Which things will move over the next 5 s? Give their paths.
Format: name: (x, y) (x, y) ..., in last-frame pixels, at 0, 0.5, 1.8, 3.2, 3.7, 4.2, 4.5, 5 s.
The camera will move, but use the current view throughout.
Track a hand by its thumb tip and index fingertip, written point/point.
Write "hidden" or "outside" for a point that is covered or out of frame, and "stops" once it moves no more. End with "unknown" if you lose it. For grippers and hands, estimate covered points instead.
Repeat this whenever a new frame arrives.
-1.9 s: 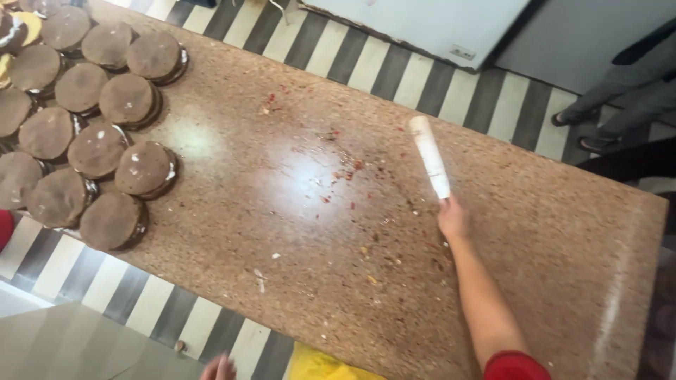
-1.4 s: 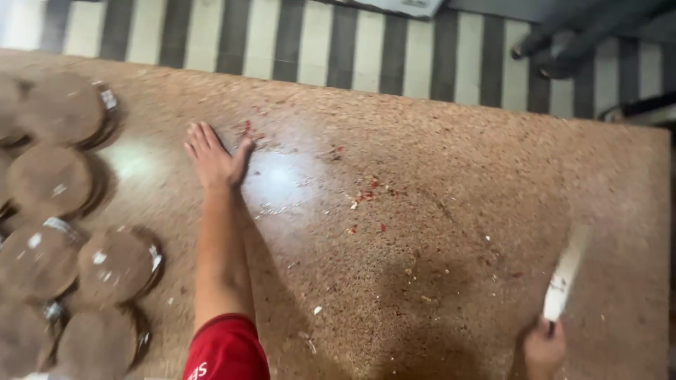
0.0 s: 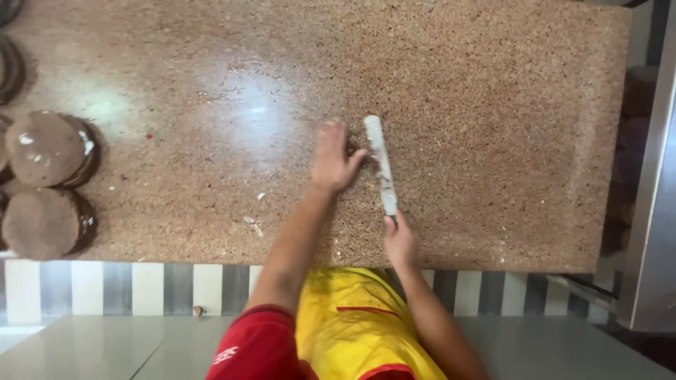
long metal icing spatula: (383, 177) (373, 173) (87, 179) (374, 217) (365, 202) (325, 230) (258, 236) (84, 291)
bunch of cake crumbs: (368, 167) (359, 157) (42, 184) (34, 236) stops
left hand: (365, 150)/(340, 120) (294, 194)/(266, 172) (97, 313)/(74, 314) (150, 192)/(101, 172) (358, 202)/(335, 167) (312, 189)/(297, 174) (214, 210)/(202, 198) (36, 296)/(43, 276)
right hand: (387, 218)/(394, 208) (383, 200)/(380, 191) (142, 201)/(119, 185) (358, 260)/(368, 247) (386, 242)/(392, 229) (330, 263)/(329, 249) (280, 270)/(278, 258) (149, 301)/(122, 294)

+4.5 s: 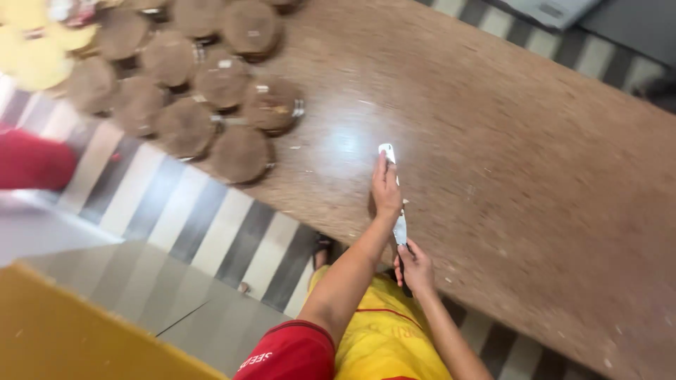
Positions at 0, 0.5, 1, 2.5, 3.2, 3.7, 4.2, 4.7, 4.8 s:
long metal icing spatula: (397, 209) (249, 162) (262, 185) (576, 244) outside (648, 192) (524, 221) (565, 219) (581, 223)
left hand: (392, 165)/(384, 151) (202, 143)/(212, 132) (205, 146)/(198, 128) (443, 218)/(428, 189) (525, 186)/(501, 155) (380, 212)/(345, 192) (506, 137)/(476, 103) (532, 225)/(523, 201) (481, 197)/(469, 168)
right hand: (401, 247)/(398, 238) (290, 202)/(274, 182) (299, 228)/(287, 209) (575, 291)/(580, 288) outside (650, 239)/(655, 234) (556, 266)/(559, 260) (563, 267)/(567, 263) (574, 269)/(575, 267)

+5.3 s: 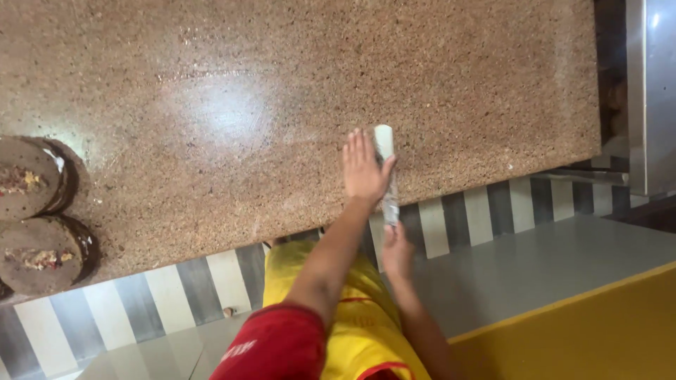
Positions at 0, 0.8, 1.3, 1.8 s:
long metal icing spatula: (389, 185) (262, 207) (175, 242) (300, 216)
left hand: (397, 158)/(365, 133) (224, 148)/(206, 141) (41, 319)/(40, 315) (197, 200)/(178, 186)
right hand: (387, 227)/(391, 222) (272, 232)/(270, 222) (231, 282)/(213, 256) (320, 259)/(321, 243)

